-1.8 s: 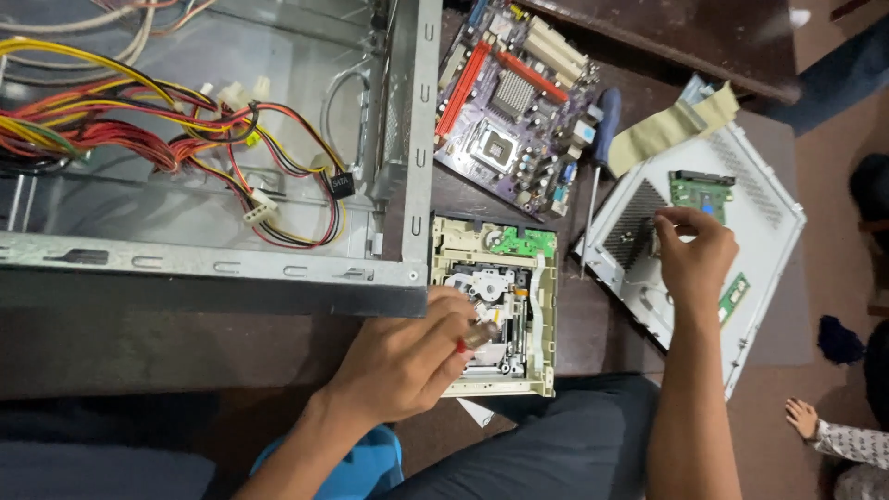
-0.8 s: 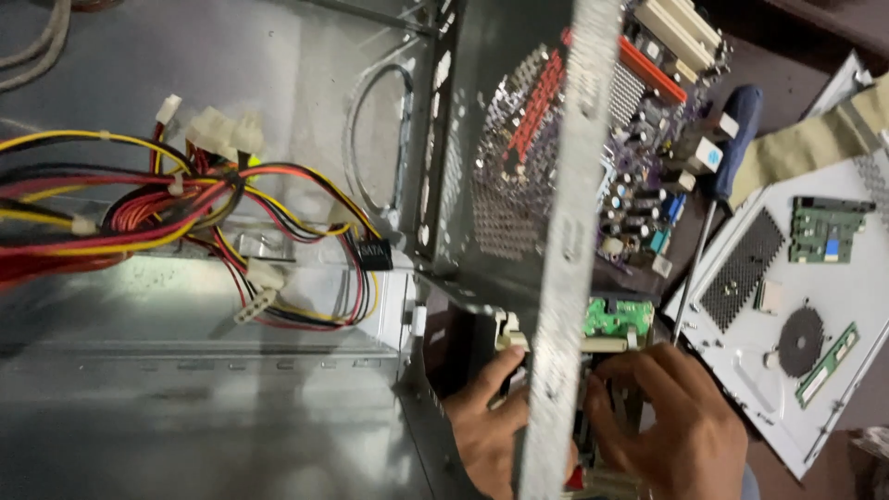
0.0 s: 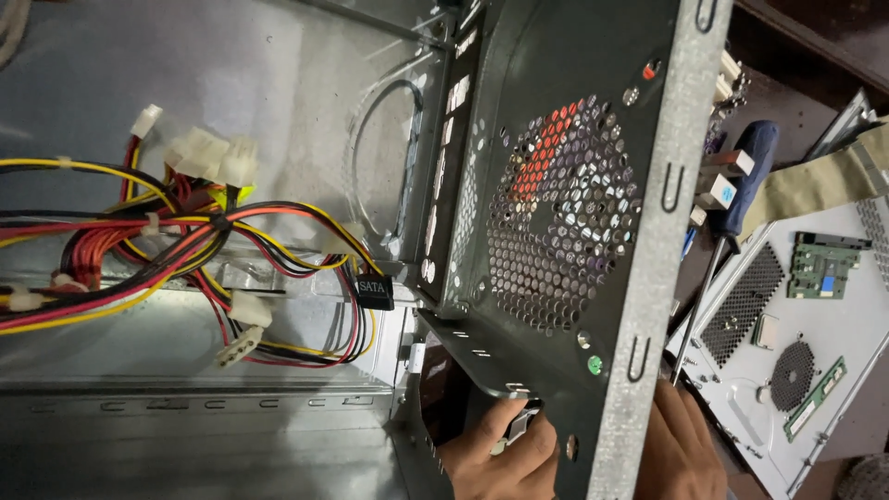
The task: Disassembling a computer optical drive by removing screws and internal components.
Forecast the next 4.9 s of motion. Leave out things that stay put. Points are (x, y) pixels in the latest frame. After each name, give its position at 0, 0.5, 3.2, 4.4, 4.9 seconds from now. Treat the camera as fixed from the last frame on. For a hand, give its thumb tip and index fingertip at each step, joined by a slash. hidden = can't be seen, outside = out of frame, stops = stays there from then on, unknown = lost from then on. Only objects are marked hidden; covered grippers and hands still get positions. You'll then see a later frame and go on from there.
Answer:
opened beige optical drive: (525, 422) (523, 419) (574, 477) (565, 468) (555, 463)
right hand: (616, 431)/(621, 390) (629, 439)/(626, 396) (605, 495)/(616, 486) (590, 471)/(596, 454) (606, 485)/(607, 461)

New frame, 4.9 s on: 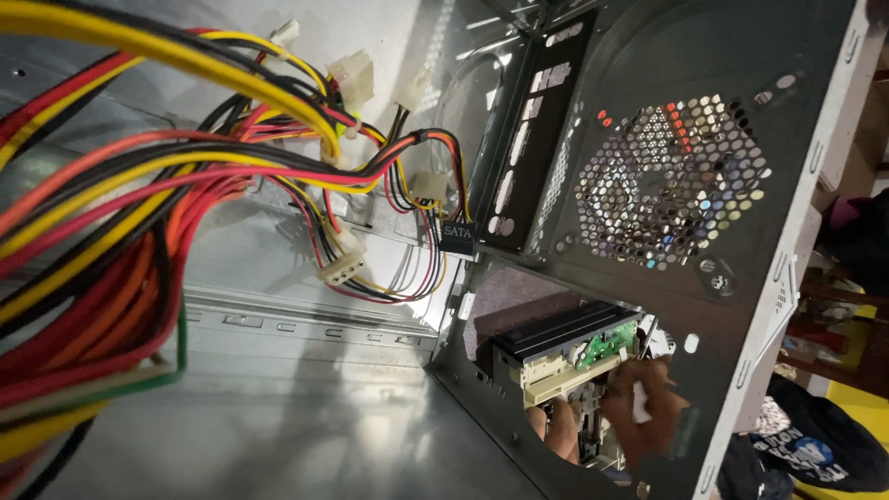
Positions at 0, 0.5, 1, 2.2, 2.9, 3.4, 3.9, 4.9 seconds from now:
opened beige optical drive: (580, 389) (578, 383) (576, 376) (637, 404) (637, 404) (637, 404) (583, 374) (577, 369)
small screwdriver with clear and red handle: hidden hidden (548, 490) (614, 418) (608, 359) (592, 359) (631, 361) (614, 349)
right hand: (609, 408)/(611, 388) (650, 398)/(650, 379) (590, 357)/(596, 340) (656, 365)/(661, 332) (643, 378)/(670, 366) (641, 389)/(656, 372) (638, 377)/(650, 374) (618, 352)/(648, 384)

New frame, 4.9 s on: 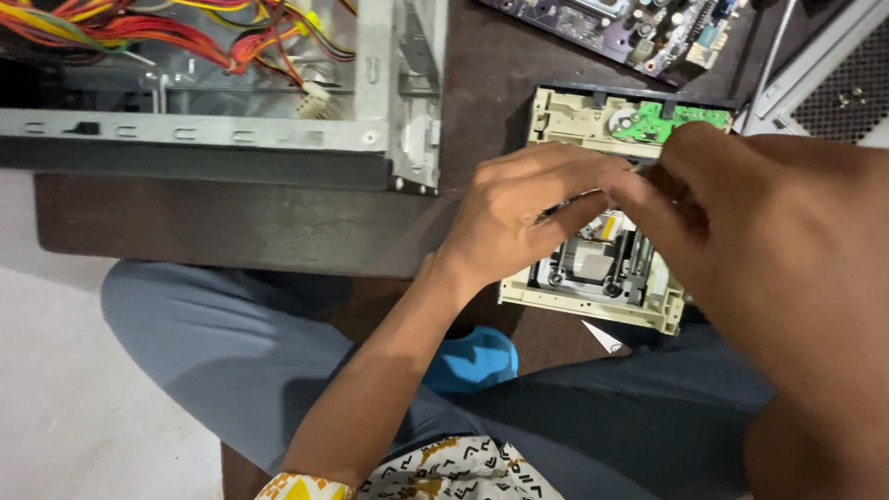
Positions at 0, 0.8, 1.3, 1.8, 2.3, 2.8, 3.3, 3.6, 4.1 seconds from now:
small screwdriver with clear and red handle: (628, 169) hidden hidden (622, 194) (625, 177) (620, 174) (614, 171) (630, 154) (638, 128)
left hand: (608, 208)/(626, 174) (604, 205)/(617, 180) (636, 195)/(594, 193) (620, 204)/(607, 197) (621, 187)/(617, 176) (604, 191)/(624, 162) (627, 189)/(593, 182) (645, 181)/(622, 167) (706, 148)/(680, 147)
right hand: (639, 175)/(693, 209) (632, 227)/(626, 192) (688, 183)/(663, 161) (657, 222)/(651, 170) (692, 205)/(602, 191) (708, 185)/(649, 189) (783, 79)/(803, 61) (667, 184)/(674, 164) (697, 179)/(699, 178)

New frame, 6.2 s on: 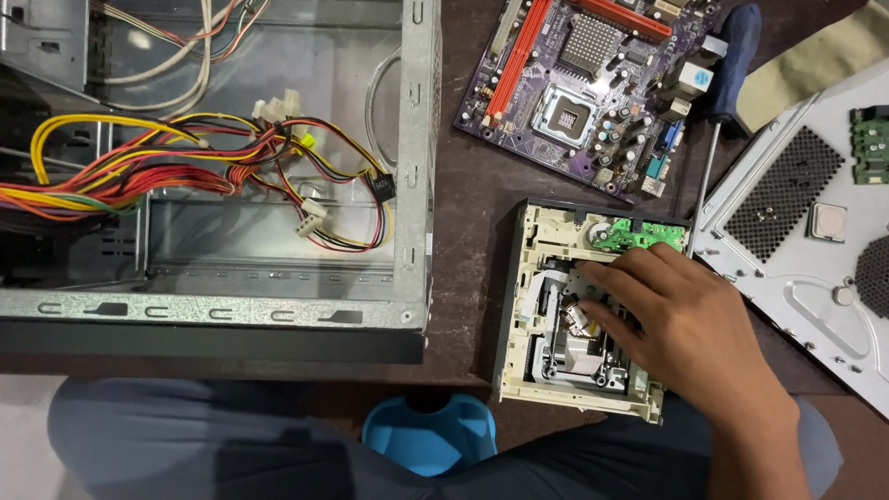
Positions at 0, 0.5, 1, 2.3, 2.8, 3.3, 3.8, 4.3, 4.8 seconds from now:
opened beige optical drive: (593, 310) (593, 305) (592, 302) (579, 299) (581, 297) (581, 300) (591, 305) (614, 311) (610, 313)
small screwdriver with clear and red handle: hidden hidden hidden outside outside outside (522, 487) (813, 267) (731, 235)
right hand: (591, 302)/(588, 269) (573, 284)/(593, 266) (578, 275)/(582, 252) (577, 277)/(569, 260) (581, 280)/(576, 262) (583, 283)/(592, 272) (736, 484)/(731, 340) (833, 252)/(790, 251) (741, 226)/(719, 205)

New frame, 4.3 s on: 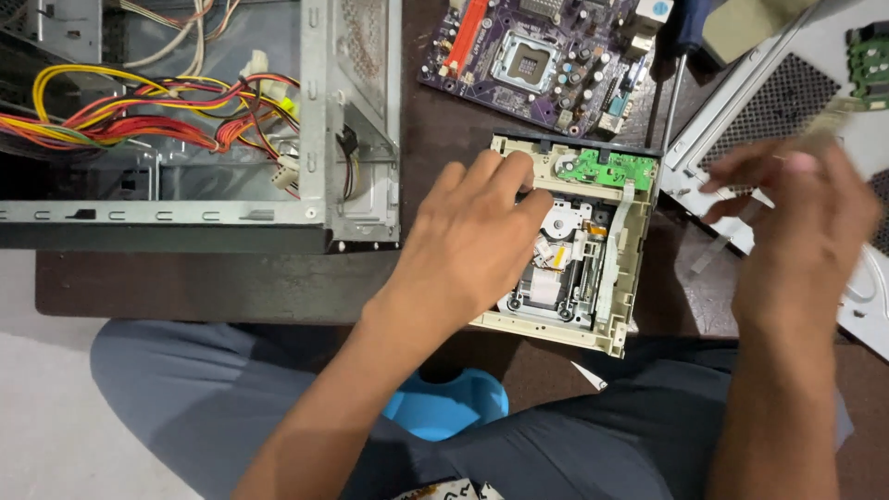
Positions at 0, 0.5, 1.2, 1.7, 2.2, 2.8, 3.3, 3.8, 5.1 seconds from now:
opened beige optical drive: (564, 246) (568, 253) (571, 257) (566, 258) (567, 257) (567, 260) (559, 256) (550, 255) (547, 257)
small screwdriver with clear and red handle: (771, 187) (686, 164) (683, 166) (683, 165) (676, 166) (684, 174) (635, 234) (633, 229) (598, 237)
left hand: (530, 227)/(528, 217) (540, 217)/(526, 228) (544, 215)/(539, 222) (541, 227)/(537, 230) (555, 221)/(555, 233) (565, 217)/(577, 213) (537, 216)/(554, 206) (531, 231)/(540, 212) (529, 236)/(540, 223)
right hand: (786, 166)/(749, 175) (691, 151)/(676, 135) (687, 153)/(668, 141) (686, 155)/(680, 128) (683, 154)/(673, 132) (694, 167)/(678, 140) (606, 253)/(620, 216) (608, 249)/(623, 217) (580, 249)/(601, 214)

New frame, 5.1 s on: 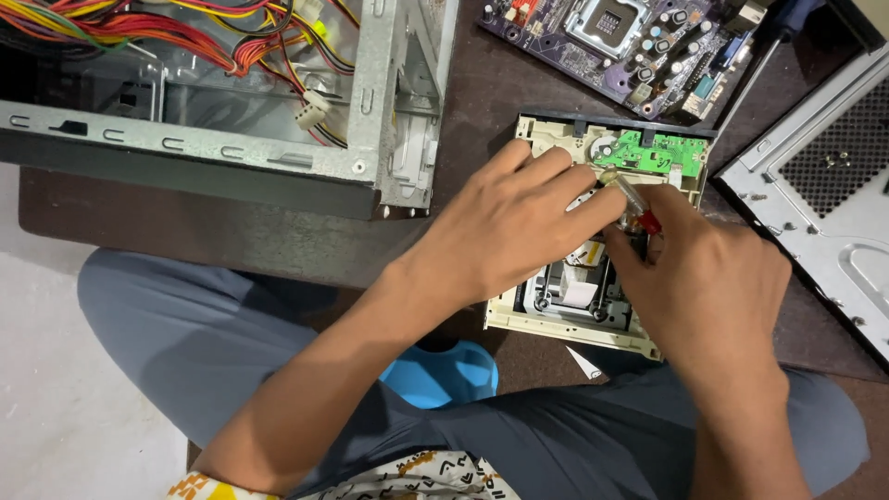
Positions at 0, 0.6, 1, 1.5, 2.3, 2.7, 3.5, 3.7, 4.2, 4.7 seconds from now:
opened beige optical drive: (597, 237) (591, 240) (593, 243) (593, 242) (622, 240) stops
small screwdriver with clear and red handle: (649, 221) (651, 214) (648, 226) (653, 212) (760, 189) (793, 188) (866, 197) outside outside hidden
spindle motor on metal plate with ribbon cable: (597, 215) (597, 231) (592, 234) (603, 228) (706, 209) (783, 198) (793, 197) outside outside hidden
left hand: (582, 213)/(598, 198) (571, 213)/(606, 189) (565, 221)/(596, 202) (585, 219)/(602, 195) (726, 164)/(705, 62) (823, 266)/(788, 111) (795, 304)/(766, 120) (615, 291)/(621, 212) (481, 315)/(478, 283) (579, 277)/(599, 234)
right hand: (625, 232)/(655, 196) (621, 246)/(648, 195) (622, 252)/(653, 204) (620, 249)/(654, 206) (718, 219)/(703, 198) (776, 227)/(752, 215) (824, 227)/(812, 179) outside outside unknown

